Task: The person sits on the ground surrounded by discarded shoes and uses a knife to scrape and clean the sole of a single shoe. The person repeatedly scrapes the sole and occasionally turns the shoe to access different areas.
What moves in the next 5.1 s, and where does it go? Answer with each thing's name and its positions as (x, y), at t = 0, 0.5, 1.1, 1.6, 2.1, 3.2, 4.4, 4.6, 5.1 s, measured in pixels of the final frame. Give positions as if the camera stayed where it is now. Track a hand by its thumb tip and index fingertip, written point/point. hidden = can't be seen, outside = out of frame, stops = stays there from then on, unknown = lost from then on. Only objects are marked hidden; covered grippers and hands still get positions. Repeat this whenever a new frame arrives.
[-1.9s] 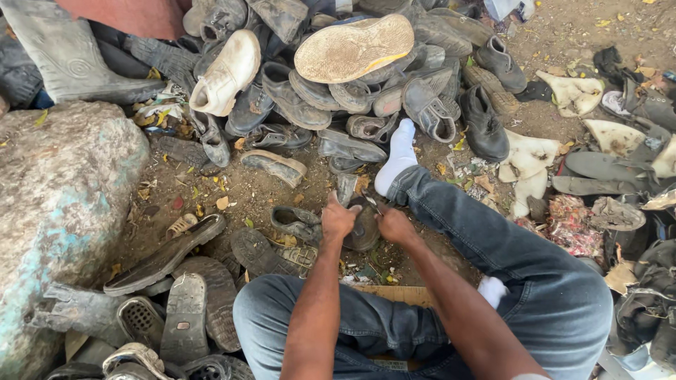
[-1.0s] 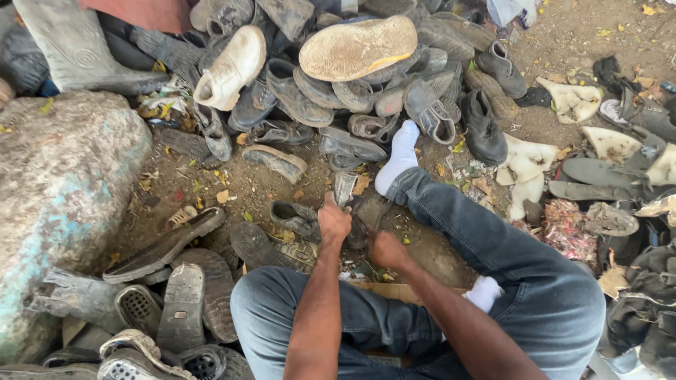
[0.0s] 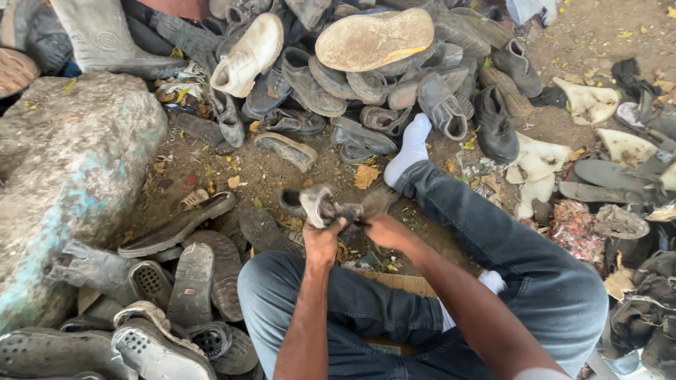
knife: (359, 224) (374, 242) (374, 237) (392, 261) (380, 184) (251, 233) (383, 193) (348, 117) (395, 182)
black shoe upper with pale lining: (331, 210) (266, 213) (385, 253) (385, 253) (385, 253) (385, 253) (385, 253) (346, 152) (310, 151)
small dusty gray shoe: (293, 202) (293, 202) (349, 179) (351, 183) (350, 181) (361, 186) (323, 190) (351, 190) (377, 192)
left hand: (341, 220)/(329, 210) (273, 206)/(250, 203) (454, 206)/(443, 178) (364, 216)/(361, 197) (361, 205)/(350, 208) (360, 192)/(342, 173) (329, 206)/(324, 204) (346, 210)/(343, 209) (364, 201)/(364, 197)
right hand: (368, 232)/(364, 229) (396, 265)/(389, 245) (394, 262)/(388, 245) (409, 276)/(401, 261) (371, 204)/(383, 193) (268, 287)/(265, 267) (393, 221)/(398, 208) (343, 161)/(358, 148) (404, 207)/(401, 208)

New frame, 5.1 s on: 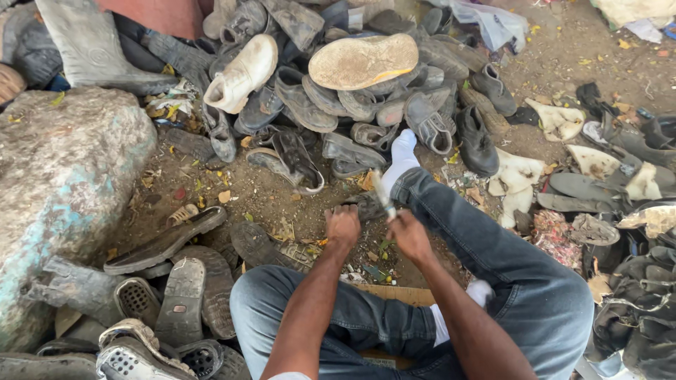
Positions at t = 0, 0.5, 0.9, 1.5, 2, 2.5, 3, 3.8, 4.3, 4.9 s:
knife: (383, 196) (369, 223) (369, 228) (369, 240) (366, 245) (357, 249) (360, 251) (358, 256) (363, 254) (392, 268)
small dusty gray shoe: (365, 207) (366, 208) (366, 210) (367, 210) (366, 211) (364, 211) (369, 216) (374, 222) (377, 225) (370, 233)
left hand: (354, 215)/(353, 211) (355, 230)/(356, 227) (353, 230)/(354, 226) (354, 224)/(352, 222) (354, 223)/(352, 220) (357, 225)/(357, 222) (366, 225)/(368, 222) (374, 220)/(375, 216) (380, 222)/(381, 216) (377, 246)/(378, 245)
right hand: (393, 220)/(390, 221) (379, 243)/(383, 237) (381, 257)/(384, 249) (381, 265)/(385, 261) (372, 253)/(375, 256) (357, 258)/(354, 266) (356, 265)/(352, 272) (352, 266)/(344, 272) (355, 255)/(353, 262) (388, 271)/(387, 277)

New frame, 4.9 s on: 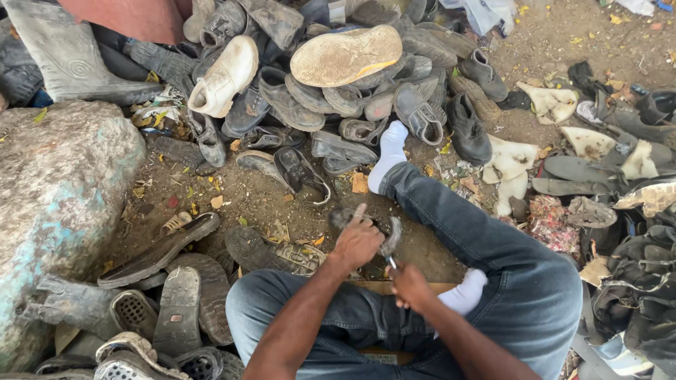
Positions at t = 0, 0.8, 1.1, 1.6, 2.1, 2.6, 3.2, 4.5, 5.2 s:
knife: (391, 262) (379, 236) (370, 236) (374, 227) (368, 232) (362, 233) (371, 233) (357, 263) (378, 273)
small dusty gray shoe: (367, 228) (336, 208) (335, 212) (344, 218) (343, 214) (338, 214) (346, 210) (350, 208) (353, 205)
left hand: (374, 241)/(375, 240) (373, 207)/(370, 203) (364, 203)/(359, 199) (369, 212)/(364, 208) (364, 209)/(358, 201) (357, 209)/(353, 202) (362, 193)/(359, 189) (365, 224)/(334, 202) (370, 214)/(334, 206)
right hand: (386, 265)/(386, 271) (380, 245)/(383, 244) (369, 244)/(373, 247) (368, 227)/(372, 226) (367, 239)/(367, 238) (363, 250)/(364, 244) (370, 245)/(373, 241) (349, 266)/(351, 265) (376, 281)/(378, 274)

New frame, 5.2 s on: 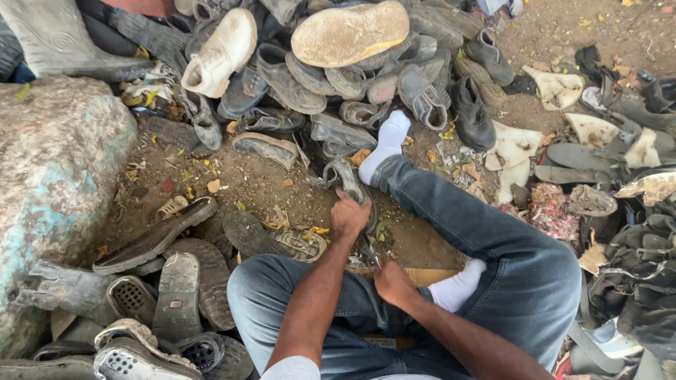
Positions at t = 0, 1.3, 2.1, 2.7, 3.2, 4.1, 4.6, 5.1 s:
knife: (376, 259) hidden hidden hidden (365, 243) (377, 216) (383, 202) (356, 209)
left hand: (369, 200)/(333, 190) (342, 203)/(336, 211) (340, 200)/(333, 208) (333, 200)/(327, 204) (306, 189)/(294, 187) (369, 175)/(351, 174) (330, 189)/(331, 202) (226, 186)/(231, 175)
right hand: (374, 266)/(376, 259) (359, 210)/(354, 186) (364, 221)/(365, 217) (361, 229)/(364, 229) (370, 257)/(371, 253) (379, 235)/(384, 222) (385, 225)/(390, 215) (361, 232)/(368, 224)

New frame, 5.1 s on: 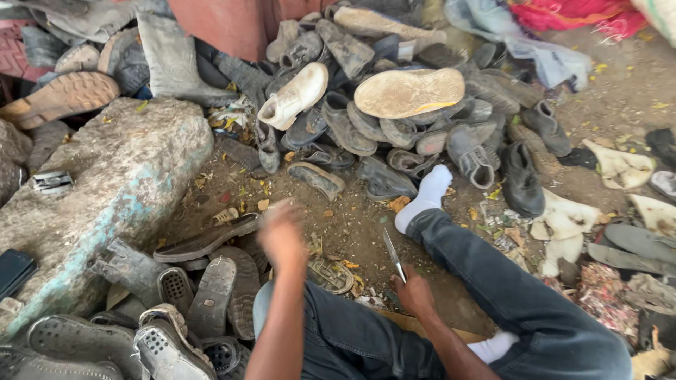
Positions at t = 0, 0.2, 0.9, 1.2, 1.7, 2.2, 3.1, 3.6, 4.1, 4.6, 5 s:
knife: (393, 254) (395, 263) (413, 242) (410, 235) (390, 241) (395, 255) (394, 257) (397, 261) (397, 266) (395, 258) (406, 263)
gray shoe with tan sole edge: (316, 179) (316, 180) (374, 229) (388, 226) (392, 226) (390, 229) stops
left hand: (279, 208)/(285, 199) (334, 188)/(332, 192) (369, 251)/(369, 246) (378, 239)/(378, 240) (377, 248)/(377, 246) (376, 252)/(377, 250) (377, 252)/(378, 249) (378, 252)/(377, 246) (381, 250)/(378, 245) (386, 250)/(379, 243) (391, 252)/(393, 246)
right hand: (394, 278)/(402, 272) (395, 282)/(400, 273) (407, 260)/(414, 247) (411, 258)/(415, 247) (399, 263)/(403, 252) (400, 282)/(408, 268) (399, 288)/(405, 264) (408, 284)/(408, 268) (411, 288)/(411, 283) (401, 270)/(403, 260) (406, 269)/(405, 266)

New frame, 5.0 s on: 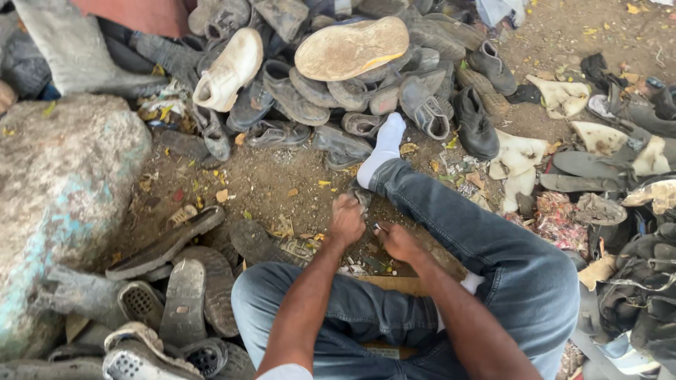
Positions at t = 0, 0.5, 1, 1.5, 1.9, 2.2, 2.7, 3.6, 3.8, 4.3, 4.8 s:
knife: (376, 226) (374, 229) (369, 234) (372, 242) (371, 246) (372, 255) (373, 246) (385, 252) (390, 236) (385, 230) (383, 223)
gray shoe with tan sole edge: (358, 198) (356, 204) (357, 206) (364, 207) (366, 210) (368, 211) (374, 218) (380, 219) (350, 216) (342, 212) (347, 219)
left hand: (361, 218)/(361, 211) (363, 213)/(360, 211) (366, 218)/(363, 216) (373, 219)/(370, 215) (379, 215)/(378, 214) (379, 210)/(380, 207) (380, 207)/(384, 205) (373, 232)/(375, 233) (375, 224)/(380, 225) (375, 206)/(373, 203) (373, 195)/(363, 198)
right hand: (377, 231)/(376, 229) (374, 232)/(378, 237) (374, 241)/(371, 247) (373, 250)/(373, 256) (368, 254)/(368, 259) (366, 255)/(370, 252) (367, 248)/(365, 253) (382, 257)/(381, 260) (392, 245)/(397, 252) (389, 242)/(392, 241) (382, 226)/(384, 227)

